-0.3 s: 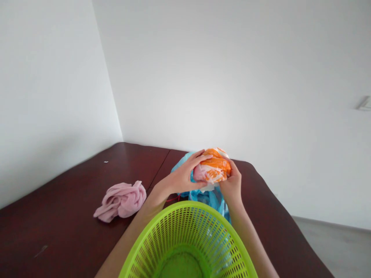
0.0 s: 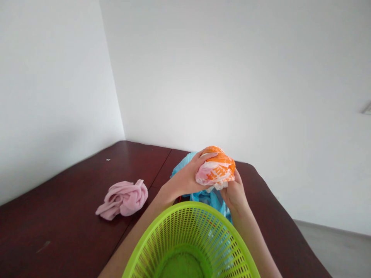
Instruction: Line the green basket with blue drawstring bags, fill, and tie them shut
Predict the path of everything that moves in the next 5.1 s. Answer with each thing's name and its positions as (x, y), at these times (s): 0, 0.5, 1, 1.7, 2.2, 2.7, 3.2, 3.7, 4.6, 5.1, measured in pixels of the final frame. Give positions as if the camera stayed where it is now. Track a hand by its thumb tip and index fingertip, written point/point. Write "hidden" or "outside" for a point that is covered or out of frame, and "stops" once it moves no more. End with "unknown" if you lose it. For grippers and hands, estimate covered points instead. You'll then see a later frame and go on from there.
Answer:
orange and white plastic bag bundle with pink contents: (216, 168) (204, 163) (202, 160) (197, 160) (159, 168) (158, 171) (157, 174) stops
left hand: (218, 186)/(220, 154) (201, 167)/(208, 154) (199, 182)/(202, 147) (203, 170)/(197, 153) (168, 169)/(160, 152) unknown
right hand: (217, 171)/(221, 161) (208, 175)/(213, 156) (208, 173)/(207, 157) (210, 171)/(209, 156) (221, 165)/(215, 164) (219, 166)/(213, 167) (239, 163)/(232, 163) (230, 232)/(231, 215) outside outside

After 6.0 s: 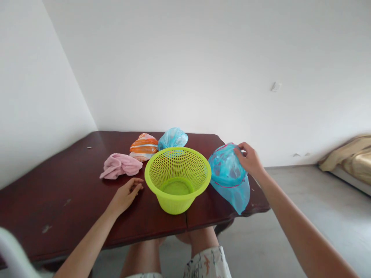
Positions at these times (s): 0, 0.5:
blue drawstring bag: (230, 175) (234, 181)
right hand: (233, 151)/(234, 153) (227, 182)/(228, 174)

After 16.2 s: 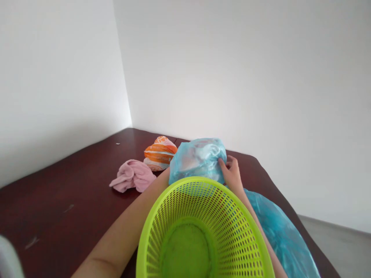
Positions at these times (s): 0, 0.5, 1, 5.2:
blue drawstring bag: (198, 161) (243, 164) (280, 210) (290, 257)
crumpled white and orange plastic bag: hidden (181, 160) (187, 140) (160, 136)
right hand: (218, 158)/(225, 156) (286, 168)/(293, 169) (317, 233)/(318, 214) unknown

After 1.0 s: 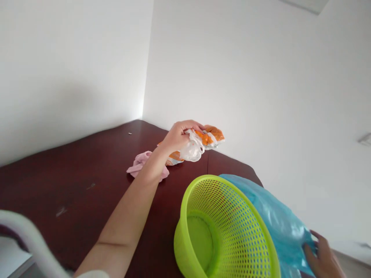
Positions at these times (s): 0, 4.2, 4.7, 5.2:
blue drawstring bag: (272, 216) (282, 252) (282, 252) (275, 242)
crumpled white and orange plastic bag: (200, 142) (178, 134) (188, 148) (199, 162)
left hand: (195, 138)/(203, 136) (199, 144)/(191, 126) unknown

